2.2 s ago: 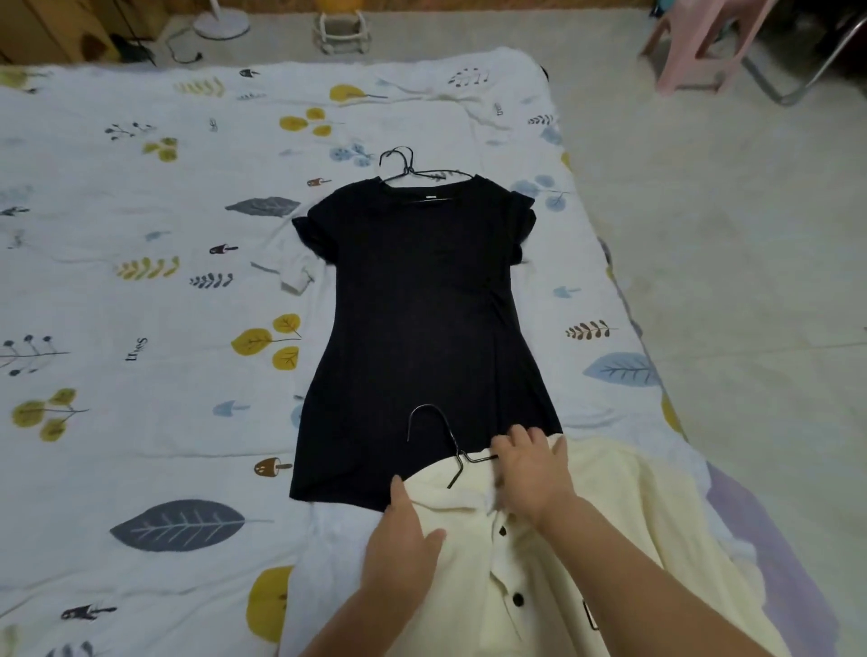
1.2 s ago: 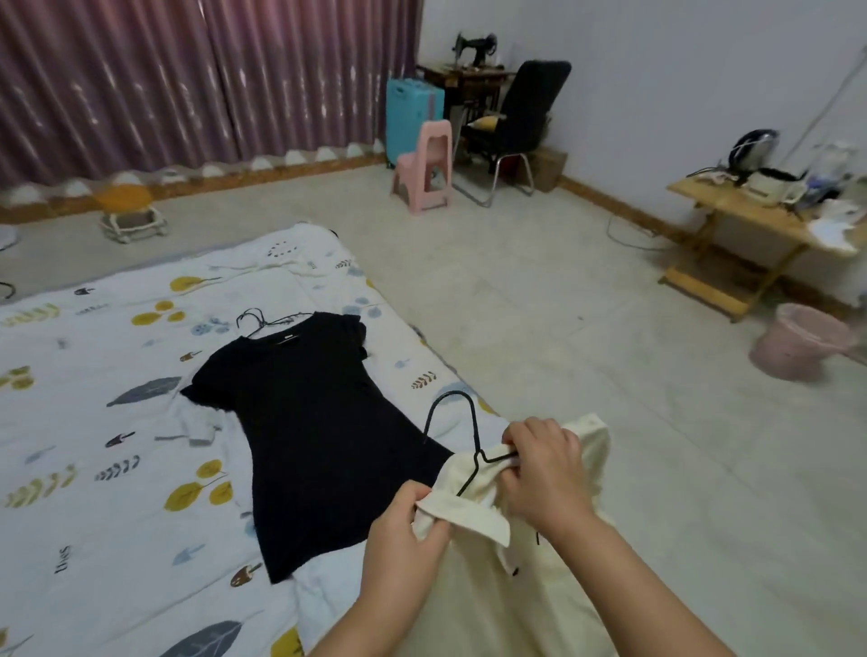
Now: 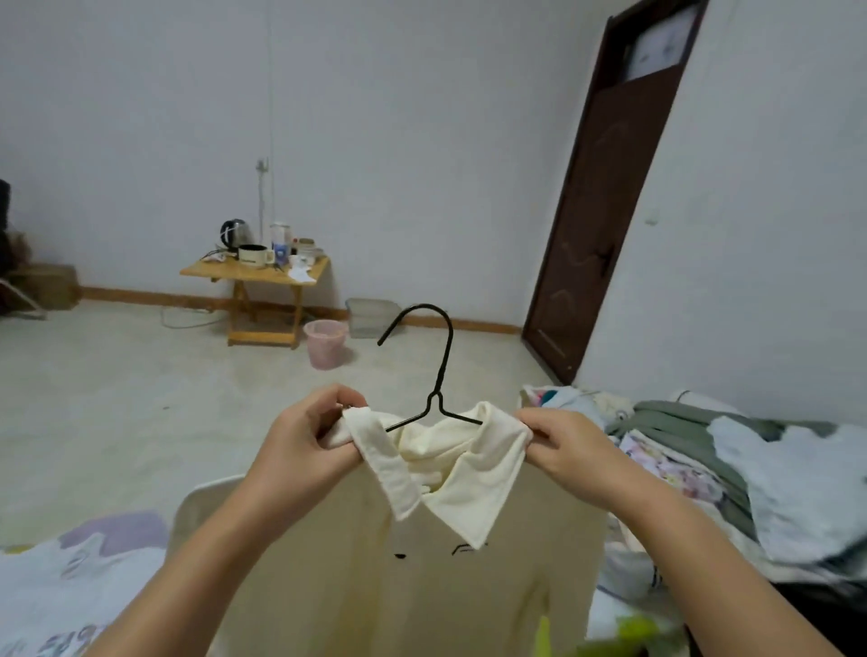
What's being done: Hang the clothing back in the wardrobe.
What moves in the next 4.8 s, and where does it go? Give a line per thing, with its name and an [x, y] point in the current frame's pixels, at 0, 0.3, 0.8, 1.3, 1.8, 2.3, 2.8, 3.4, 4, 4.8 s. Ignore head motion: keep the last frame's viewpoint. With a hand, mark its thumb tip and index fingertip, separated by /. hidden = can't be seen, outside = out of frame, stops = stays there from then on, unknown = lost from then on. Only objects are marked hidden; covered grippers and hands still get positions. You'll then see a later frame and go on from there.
cream polo shirt on black hanger: [413, 555] outside hidden hidden hidden hidden hidden hidden hidden hidden
left hand: [383, 445]/[377, 424] [505, 493]/[501, 413] outside unknown
right hand: [511, 440]/[527, 455] [693, 514]/[697, 539] unknown

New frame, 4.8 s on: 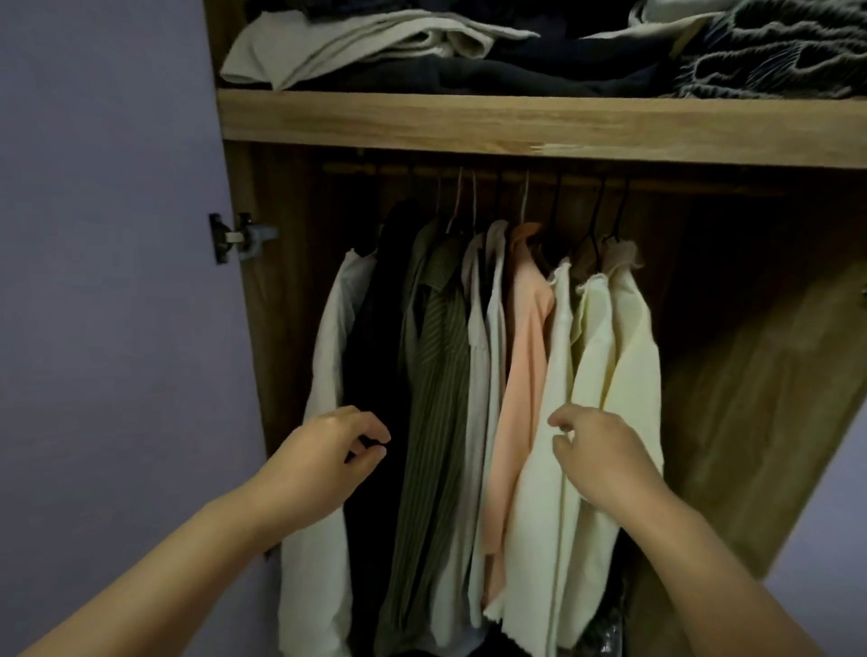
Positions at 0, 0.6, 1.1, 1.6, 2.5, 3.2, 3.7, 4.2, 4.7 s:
left hand: [387, 437]/[400, 422] outside unknown
right hand: [555, 423]/[541, 407] outside/[173, 639] unknown

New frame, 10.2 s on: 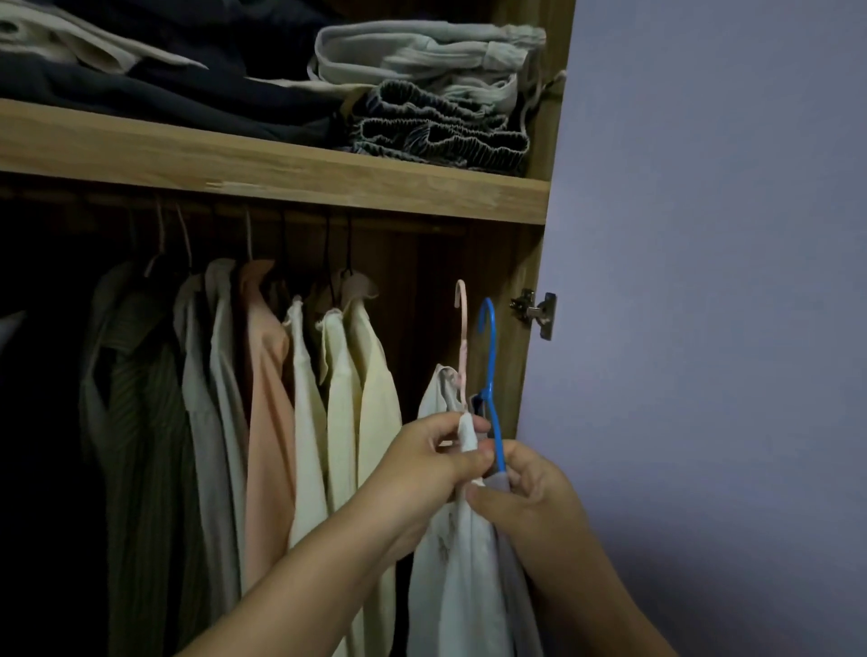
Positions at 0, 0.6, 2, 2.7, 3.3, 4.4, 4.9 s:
white cartoon-print T-shirt on pink hanger: [458, 569] [424, 425] [372, 416] [365, 423] [365, 423] hidden hidden
lavender T-shirt on blue hanger: [518, 582] [462, 409] [428, 385] [398, 424] [398, 424] hidden hidden
left hand: [492, 449]/[499, 425] [429, 327]/[426, 319] [377, 293]/[368, 288] [377, 344]/[384, 330] [284, 501]/[290, 483] unknown
right hand: [464, 489]/[451, 445] [444, 350]/[435, 337] [404, 298]/[400, 299] [401, 378]/[395, 366] [361, 510]/[347, 486] unknown

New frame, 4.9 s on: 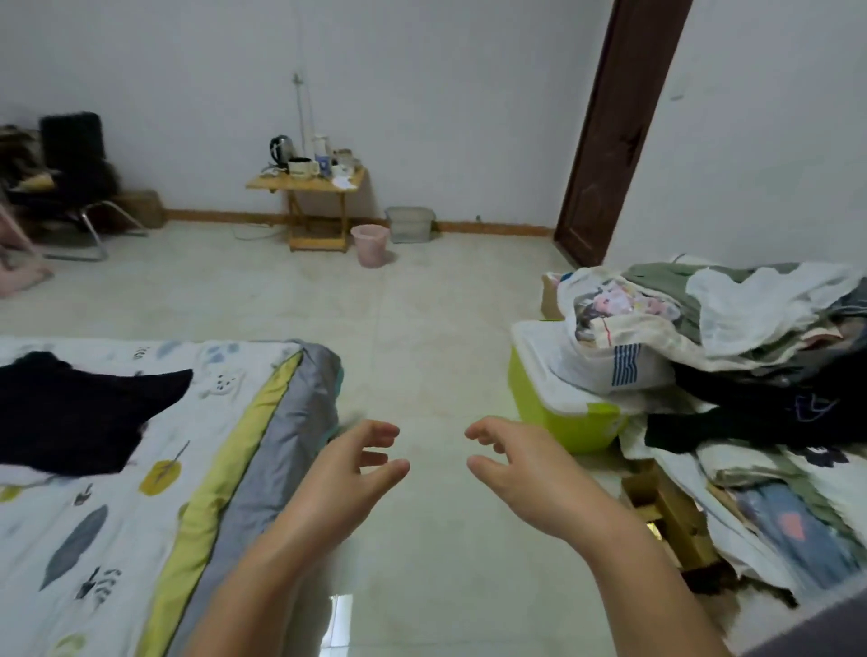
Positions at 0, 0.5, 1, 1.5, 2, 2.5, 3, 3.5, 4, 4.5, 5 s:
black T-shirt on black hanger: [74, 413] [74, 413] [74, 413] [74, 413] [74, 413] [74, 413] [74, 413] [29, 429] outside outside outside
plain white T-shirt on black hanger: [20, 475] [20, 475] [20, 475] [20, 475] [20, 475] [20, 475] [20, 475] outside outside outside outside
left hand: [420, 458]/[408, 433] [260, 375]/[242, 356] [149, 363]/[115, 352] [52, 342]/[20, 335] [9, 362]/outside outside outside outside outside outside outside
right hand: [466, 447]/[456, 422] [316, 342]/[309, 326] [208, 318]/[197, 305] [106, 293]/[94, 286] [54, 317]/[41, 315] [6, 371]/outside outside [2, 420]/outside outside outside outside

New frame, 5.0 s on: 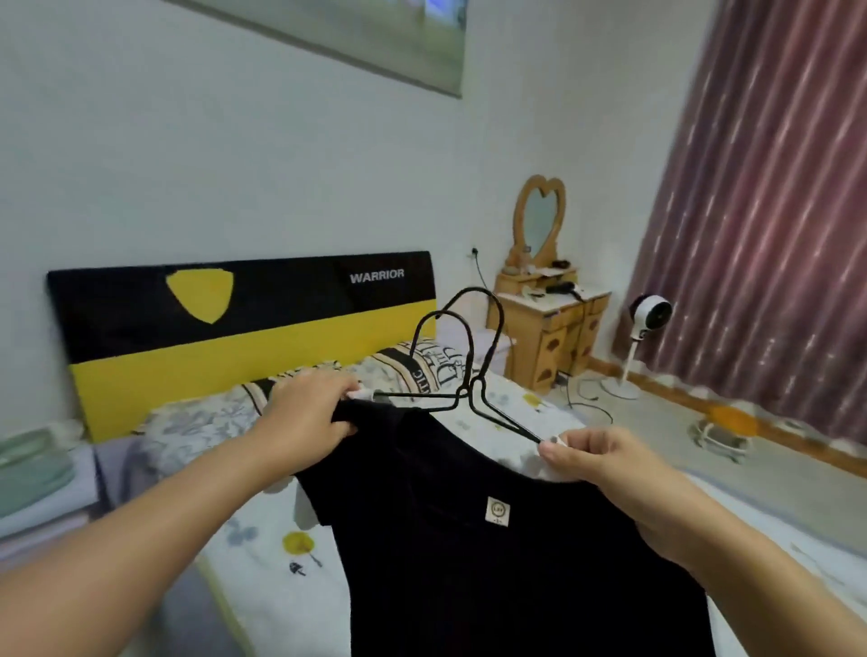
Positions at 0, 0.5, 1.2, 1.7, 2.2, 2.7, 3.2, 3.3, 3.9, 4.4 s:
black T-shirt on black hanger: [494, 576] outside outside outside hidden hidden hidden hidden hidden hidden
plain white T-shirt on black hanger: [309, 504] outside outside outside outside hidden hidden hidden hidden hidden
left hand: [358, 410]/[364, 391] outside outside unknown
right hand: [523, 443]/[549, 479] outside outside outside unknown

